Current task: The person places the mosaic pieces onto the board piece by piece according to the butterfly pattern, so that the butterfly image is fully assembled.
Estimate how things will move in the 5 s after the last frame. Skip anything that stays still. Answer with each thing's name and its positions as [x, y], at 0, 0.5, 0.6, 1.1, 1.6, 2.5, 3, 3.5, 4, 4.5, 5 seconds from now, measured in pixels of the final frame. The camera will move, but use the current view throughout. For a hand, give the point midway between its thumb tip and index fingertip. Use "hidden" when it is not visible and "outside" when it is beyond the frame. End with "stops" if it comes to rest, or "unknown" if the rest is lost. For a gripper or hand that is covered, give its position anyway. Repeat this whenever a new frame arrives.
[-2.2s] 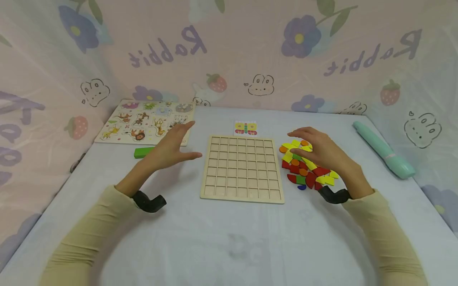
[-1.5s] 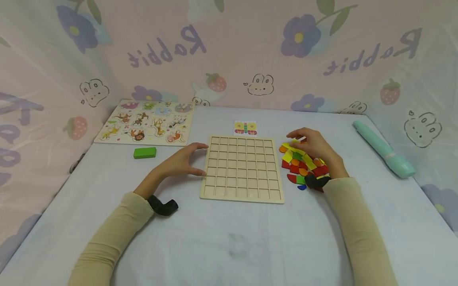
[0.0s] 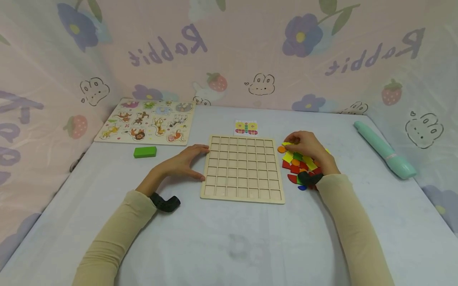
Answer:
yellow square tile: [286, 144] [236, 142] [227, 142] [214, 146] stops
yellow square tile: [296, 143] [296, 143] [296, 143] [296, 143] [296, 143] [296, 143] [296, 141] [272, 133] [227, 142] [224, 146] [223, 147]
right hand: [287, 144] [238, 142] [229, 143] [216, 146] [216, 146] [295, 138] [299, 142] [275, 134] [228, 143] [225, 147] [225, 147]

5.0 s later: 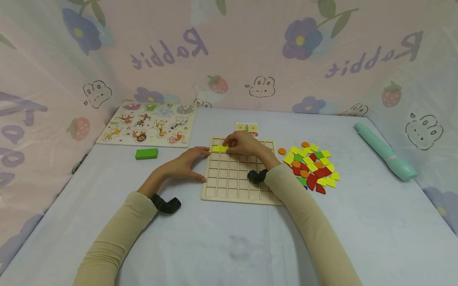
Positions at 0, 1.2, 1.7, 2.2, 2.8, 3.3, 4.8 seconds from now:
yellow slanted tile: [308, 150] [308, 150] [308, 150] [308, 149] [308, 149] [304, 143] [234, 147]
right hand: [226, 149] [309, 143] [312, 149] [311, 147] [311, 149] [307, 147] [234, 148]

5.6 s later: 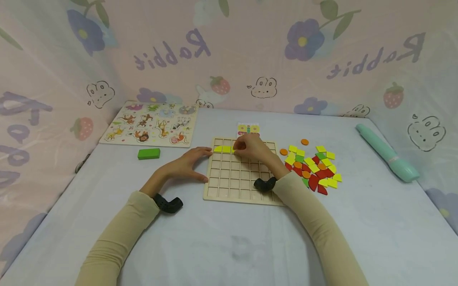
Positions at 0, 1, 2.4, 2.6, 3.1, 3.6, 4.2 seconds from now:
orange round tile: [304, 142] [304, 142] [245, 150] stops
right hand: [237, 151] [305, 141] [245, 151] [245, 151] [276, 143] [321, 148] [333, 163]

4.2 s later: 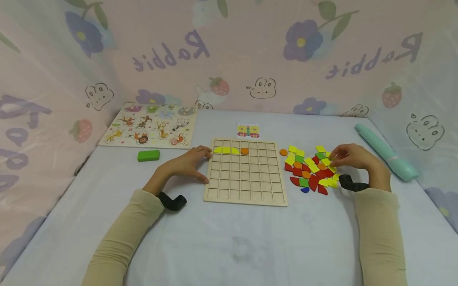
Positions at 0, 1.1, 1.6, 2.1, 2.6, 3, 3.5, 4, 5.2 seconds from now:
yellow slanted tile: [333, 168] [334, 160] [286, 149] [255, 151] stops
yellow square tile: [321, 149] [321, 149] [321, 149] [321, 149] [321, 149] [321, 149] [320, 148] [319, 147] [264, 151]
right hand: [333, 163] [337, 163] [288, 151] [257, 152] [255, 152] [256, 152] [305, 142] [321, 148] [265, 152]

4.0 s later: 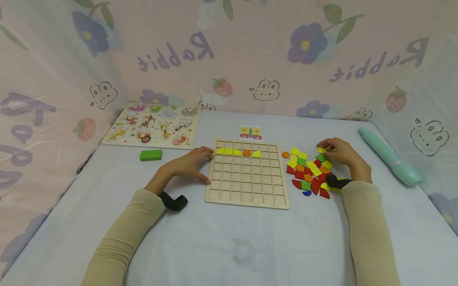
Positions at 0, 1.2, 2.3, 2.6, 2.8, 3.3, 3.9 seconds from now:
yellow square tile: [322, 150] [266, 153] stops
yellow square tile: [293, 158] hidden [294, 157] [293, 157] [294, 155] [290, 151] [273, 154]
right hand: [324, 151] [268, 154] [295, 157] [293, 158] [295, 156] [291, 154] [275, 155]

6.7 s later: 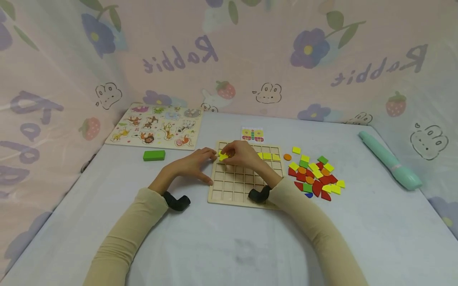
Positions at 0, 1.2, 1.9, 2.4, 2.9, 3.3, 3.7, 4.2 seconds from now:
orange round tile: [288, 157] [288, 157] [287, 157] [287, 157] [276, 151] [238, 154] [232, 160] [230, 160]
right hand: [224, 159] [221, 159] [261, 148] [289, 158] [278, 152] [239, 156] [232, 161] [231, 161]

